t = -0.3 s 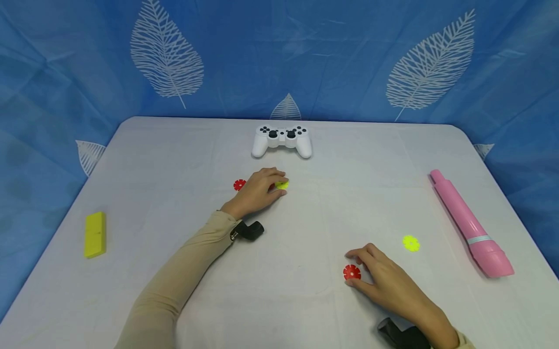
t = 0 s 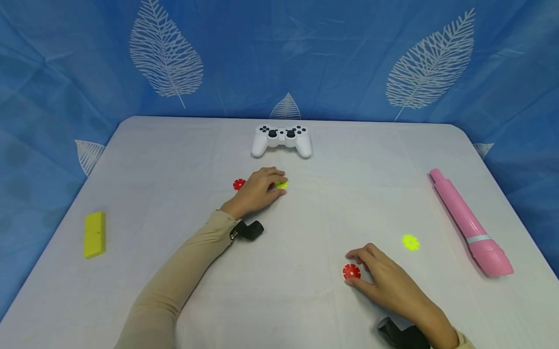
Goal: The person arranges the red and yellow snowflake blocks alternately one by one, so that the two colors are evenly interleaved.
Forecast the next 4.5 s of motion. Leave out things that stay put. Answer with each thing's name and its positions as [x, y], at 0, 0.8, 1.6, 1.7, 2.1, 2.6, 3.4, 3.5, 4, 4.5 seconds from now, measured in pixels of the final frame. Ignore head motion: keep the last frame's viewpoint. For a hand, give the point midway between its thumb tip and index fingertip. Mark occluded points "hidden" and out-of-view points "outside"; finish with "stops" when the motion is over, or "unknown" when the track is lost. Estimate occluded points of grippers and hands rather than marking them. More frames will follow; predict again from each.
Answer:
red snowflake block: [351, 272] [350, 273] [351, 275] [352, 276] [351, 278] [350, 279] [329, 237] [324, 224] [304, 193] [294, 181]
right hand: [350, 272] [348, 273] [342, 280] [342, 280] [342, 282] [339, 284] [322, 240] [317, 228] [301, 192] [293, 177]

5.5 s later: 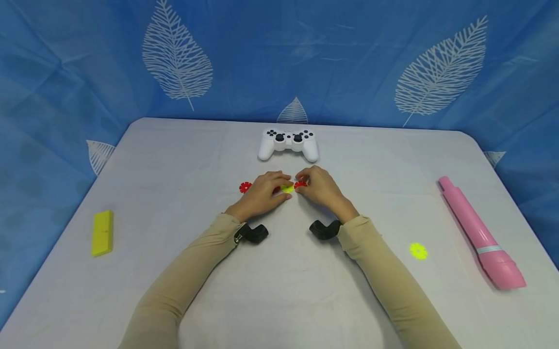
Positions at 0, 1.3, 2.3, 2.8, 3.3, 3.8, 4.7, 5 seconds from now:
left hand: [294, 190] [307, 188] stops
right hand: [298, 184] [329, 206] [404, 236] [418, 250] [417, 252] [420, 254] [414, 252] [412, 253]

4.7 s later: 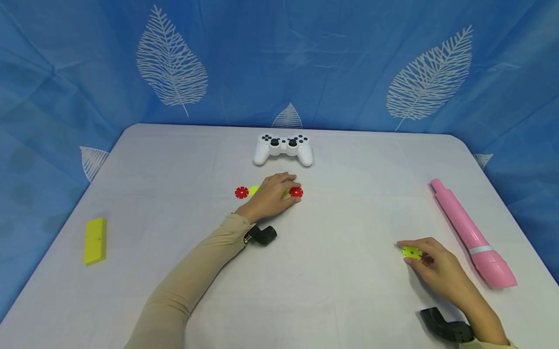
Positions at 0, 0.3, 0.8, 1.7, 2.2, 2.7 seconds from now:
yellow snowflake block: [412, 252] [412, 254] [410, 255] [350, 227] [320, 188] hidden
right hand: [407, 254] [406, 255] [403, 255] [344, 229] [316, 189] unknown

